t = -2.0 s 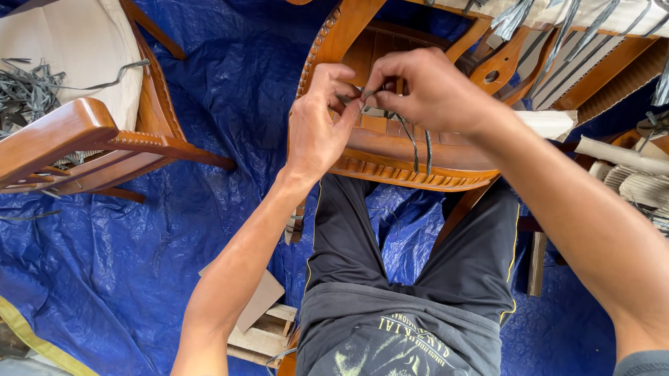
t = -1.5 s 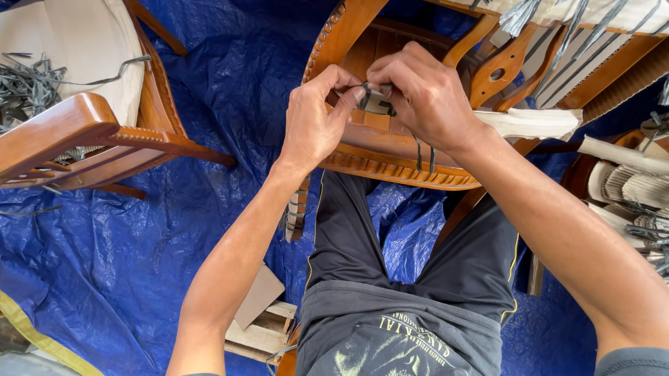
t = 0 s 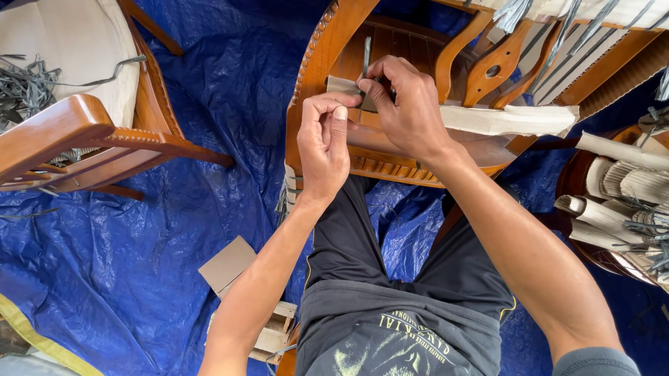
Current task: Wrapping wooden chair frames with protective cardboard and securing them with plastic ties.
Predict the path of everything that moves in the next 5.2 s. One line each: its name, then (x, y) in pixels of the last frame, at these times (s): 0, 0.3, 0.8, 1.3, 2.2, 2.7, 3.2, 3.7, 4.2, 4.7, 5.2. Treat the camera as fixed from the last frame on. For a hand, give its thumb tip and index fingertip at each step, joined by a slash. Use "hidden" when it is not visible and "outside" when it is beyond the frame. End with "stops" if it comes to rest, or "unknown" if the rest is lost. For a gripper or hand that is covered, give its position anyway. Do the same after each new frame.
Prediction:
gray plastic tie: (364, 86) (358, 90) (360, 88) (365, 93) (363, 96) (363, 94) (364, 96) (417, 110) stops
bundle of gray plastic ties: (653, 238) (653, 238) (653, 238) (653, 238) (653, 238) (653, 238) (653, 238) (653, 238) (653, 238) outside outside
left hand: (342, 107)/(345, 107) (346, 95)/(343, 96) (355, 83)/(348, 80) (338, 84)/(339, 58) (355, 93)/(340, 72) (350, 84)/(353, 82) (344, 83)/(346, 81) (349, 95)/(357, 81) (396, 226)/(398, 216) (459, 247)/(462, 237) (641, 220)/(641, 211)
right hand: (364, 81)/(374, 80) (359, 83)/(364, 77) (359, 89)/(363, 87) (364, 84)/(370, 90) (373, 103)/(373, 86) (370, 98)/(376, 93) (374, 108)/(378, 104) (399, 149)/(410, 138) outside outside outside

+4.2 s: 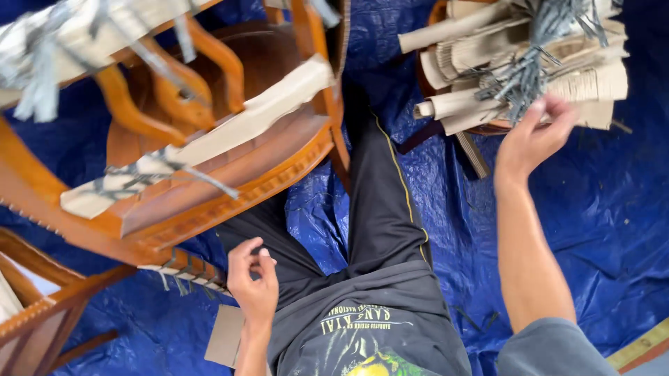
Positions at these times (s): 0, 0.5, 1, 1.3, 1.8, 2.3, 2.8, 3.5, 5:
bundle of gray plastic ties: (536, 57) (528, 71) (506, 126) (473, 145) (441, 160) (562, 69) (497, 79) stops
gray plastic tie: hidden hidden hidden (431, 122) (355, 51) (266, 155) (289, 195) (282, 158) (255, 137)
left hand: (263, 250)/(256, 241) (325, 226)/(321, 216) (403, 117)/(401, 107) (425, 98)/(418, 105) outside/(312, 14) (229, 137)/(256, 134) (270, 184)/(288, 181) (230, 144)/(215, 122) (229, 100)/(228, 85)
right hand: (540, 103)/(547, 101) (547, 31)/(563, 32) (531, 134)/(545, 120) (488, 167)/(509, 139) (458, 192)/(469, 155) (576, 37)/(571, 36) (307, 198)/(305, 211) (315, 156)/(319, 165) (257, 138)/(249, 142)

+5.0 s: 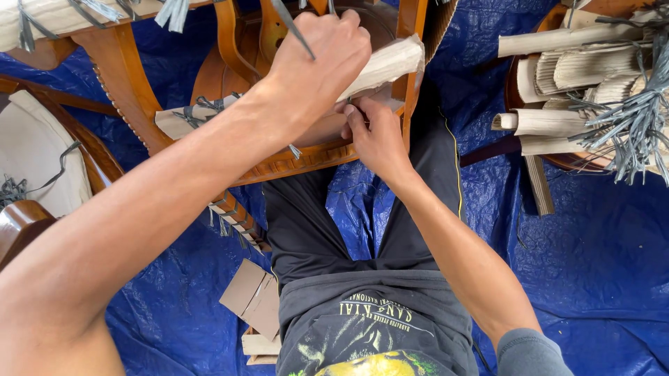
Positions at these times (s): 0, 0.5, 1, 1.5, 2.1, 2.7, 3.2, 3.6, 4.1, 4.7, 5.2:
gray plastic tie: (346, 104) (350, 88) (341, 71) (340, 60) (342, 74) (349, 83) (342, 75) (341, 64) (344, 71) (347, 71) (339, 56)
left hand: (334, 61)/(338, 47) (347, 91)/(335, 90) (342, 113)/(344, 106) (339, 111)/(334, 100) (346, 108)/(338, 102) (366, 115)/(362, 121) (358, 107)/(358, 117) (340, 101)/(345, 112) (346, 111)/(352, 112) (359, 129)/(361, 135) (337, 70)/(333, 67)
right hand: (347, 105)/(337, 108) (361, 81)/(366, 87) (346, 30)/(350, 40) outside/(350, 7) (335, 88)/(326, 78) (366, 120)/(365, 124) (360, 93)/(338, 72) (347, 12)/(345, 8) (340, 5)/outside (343, 10)/(351, 18) (342, 52)/(345, 57)

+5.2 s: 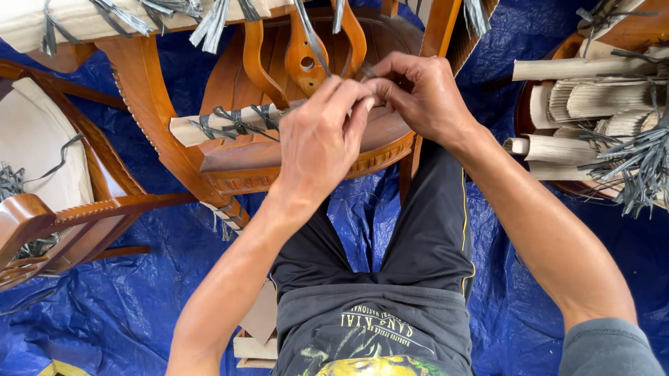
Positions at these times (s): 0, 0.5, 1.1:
gray plastic tie: (368, 84) (375, 67) (368, 82)
left hand: (366, 100)/(363, 97) (373, 69)/(369, 63) (359, 92)/(357, 83)
right hand: (369, 77)/(371, 81) (373, 82)/(373, 81) (371, 72)/(387, 89)

